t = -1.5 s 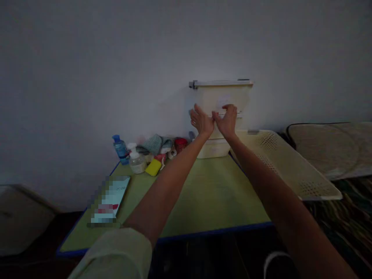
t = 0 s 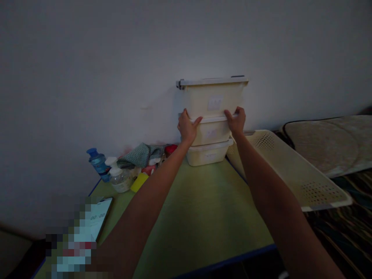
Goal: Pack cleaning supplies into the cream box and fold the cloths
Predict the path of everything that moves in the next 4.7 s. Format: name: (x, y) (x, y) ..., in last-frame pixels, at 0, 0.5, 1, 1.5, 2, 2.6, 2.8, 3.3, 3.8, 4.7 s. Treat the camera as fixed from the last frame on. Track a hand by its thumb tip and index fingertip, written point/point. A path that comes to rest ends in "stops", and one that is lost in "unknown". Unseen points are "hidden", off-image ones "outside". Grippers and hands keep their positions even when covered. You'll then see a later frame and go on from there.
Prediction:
cream plastic storage box: (213, 99) (214, 98) (221, 82) (201, 109) (173, 176) (170, 200) (173, 200) (174, 197) (174, 197) (172, 202)
white box lid with grey handle: (213, 81) (214, 80) (222, 55) (203, 72) (171, 129) (170, 167) (173, 171) (174, 173) (174, 172) (171, 176)
left hand: (199, 117)/(187, 108) (199, 115)/(189, 107) (199, 108)/(192, 99) (174, 132)/(161, 118) (148, 183)/(134, 164) (152, 206)/(147, 189) (156, 210)/(148, 192) (156, 213)/(146, 193) (154, 215)/(147, 189) (138, 177)/(137, 166)
right hand: (224, 109)/(232, 109) (224, 108)/(233, 107) (235, 95)/(249, 86) (215, 128)/(232, 105) (193, 181)/(204, 148) (189, 203)/(191, 178) (189, 204)/(193, 182) (189, 206)/(192, 188) (190, 207)/(192, 185) (198, 164)/(195, 156)

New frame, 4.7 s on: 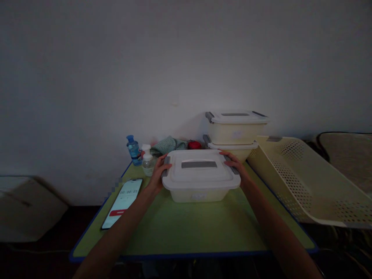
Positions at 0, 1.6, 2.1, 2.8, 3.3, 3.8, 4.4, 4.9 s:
white box lid with grey handle: (199, 167) (199, 167) (199, 167) (199, 167) (199, 167) (198, 168) (205, 169) (217, 171)

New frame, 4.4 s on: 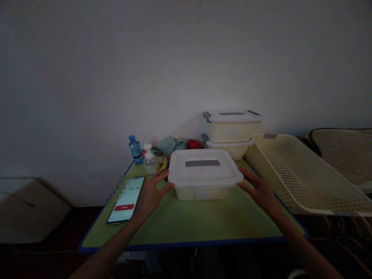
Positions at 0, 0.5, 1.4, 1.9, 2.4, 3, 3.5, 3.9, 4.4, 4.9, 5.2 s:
cream plastic storage box: (203, 186) (203, 186) (203, 186) (203, 186) (203, 186) (203, 186) (203, 186) (203, 186) (203, 186) (214, 177) (216, 176)
white box lid with grey handle: (203, 165) (214, 166) (238, 126) (238, 118) (236, 115) (232, 114) stops
left hand: (174, 183)/(170, 170) (184, 185)/(180, 170) (208, 141)/(203, 128) (216, 125)/(210, 118) (218, 121)/(213, 119) (216, 119)/(211, 119) (217, 117)/(211, 116) (217, 117)/(211, 116) (207, 116)/(200, 113) (182, 182)/(180, 168) (198, 189)/(196, 178)
right hand: (237, 182)/(236, 167) (247, 186)/(249, 169) (269, 145)/(275, 134) (266, 127)/(267, 121) (263, 121)/(261, 115) (258, 116)/(257, 111) (260, 116)/(259, 110) (260, 116)/(260, 111) (264, 128)/(264, 121) unknown

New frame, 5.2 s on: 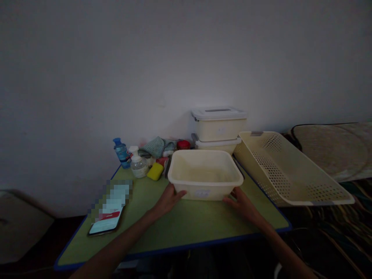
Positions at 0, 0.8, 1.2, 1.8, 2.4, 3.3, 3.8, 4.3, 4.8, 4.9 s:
cream plastic storage box: (205, 175) (227, 169) (229, 168) (230, 167) (223, 170) (225, 168) (225, 168) (226, 169) stops
left hand: (186, 189)/(185, 179) (211, 182)/(205, 168) (214, 182)/(207, 167) (215, 182)/(206, 169) (202, 173)/(194, 167) (201, 177)/(197, 165) (201, 177)/(196, 165) (202, 178)/(197, 166) (206, 184)/(200, 172) (206, 185)/(200, 173)
right hand: (223, 196)/(221, 182) (242, 182)/(243, 172) (244, 179)/(245, 171) (246, 179)/(247, 170) (243, 190)/(249, 171) (249, 187)/(251, 171) (249, 187)/(249, 171) (248, 187)/(248, 172) stops

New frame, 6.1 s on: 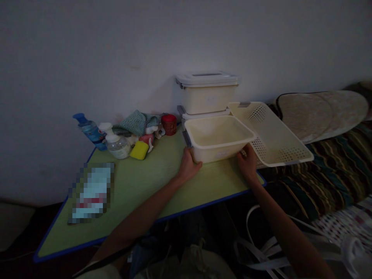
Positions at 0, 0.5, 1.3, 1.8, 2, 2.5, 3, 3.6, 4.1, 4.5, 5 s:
grey-green cloth: (135, 123) (135, 123) (138, 120) (143, 127) (143, 131) (143, 131) (143, 131) (143, 131) (143, 131) (141, 131) (146, 135)
yellow sponge: (139, 150) (139, 150) (139, 150) (139, 150) (139, 150) (139, 150) (130, 161) (121, 163) (110, 164) stops
left hand: (200, 161)/(193, 148) (188, 163)/(185, 148) (147, 137)/(134, 122) (149, 143)/(147, 136) (127, 137)/(108, 127) (124, 139)/(117, 134) (119, 144)/(119, 136) (104, 135)/(111, 138) (108, 136)/(114, 134) (114, 138)/(113, 133) (106, 138)/(89, 127)
right hand: (236, 152)/(241, 142) (233, 164)/(234, 162) (158, 158)/(151, 157) (156, 158)/(150, 154) (156, 158)/(150, 153) (153, 159)/(147, 154) (146, 170)/(137, 165) (145, 170)/(138, 165) (146, 163)/(139, 155) (146, 153)/(144, 145) (152, 150)/(152, 143)

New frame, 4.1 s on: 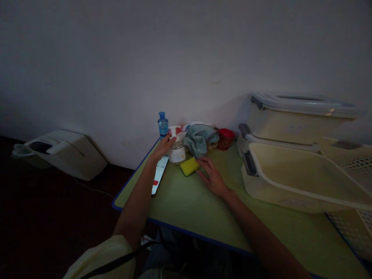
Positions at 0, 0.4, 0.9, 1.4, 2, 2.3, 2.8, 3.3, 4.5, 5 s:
grey-green cloth: (201, 140) (199, 139) (203, 144) (205, 145) (225, 152) (230, 154) (229, 157) (232, 157) stops
yellow sponge: (189, 166) (189, 166) (189, 166) (189, 166) (200, 171) (203, 164) (206, 161) (204, 163) (204, 164) hidden
white bottle with teal label: hidden hidden (200, 134) (200, 134) (200, 134) (200, 134) (200, 134) (202, 134) (216, 117) (209, 163)
left hand: (177, 136)/(179, 135) (179, 139)/(178, 134) (179, 138)/(173, 127) (198, 159)/(204, 154) (204, 169)/(205, 149) (202, 168)/(205, 155) (207, 167)/(209, 157) (202, 143)/(208, 129) (222, 100)/(211, 96) (214, 139)/(207, 139)
right hand: (198, 171)/(194, 161) (200, 162)/(199, 153) (206, 161)/(206, 154) (212, 163)/(208, 163) (221, 167)/(218, 153) (218, 165)/(220, 158) (218, 165)/(215, 158) (219, 165)/(215, 157) (206, 168)/(209, 166) (217, 161)/(213, 158)

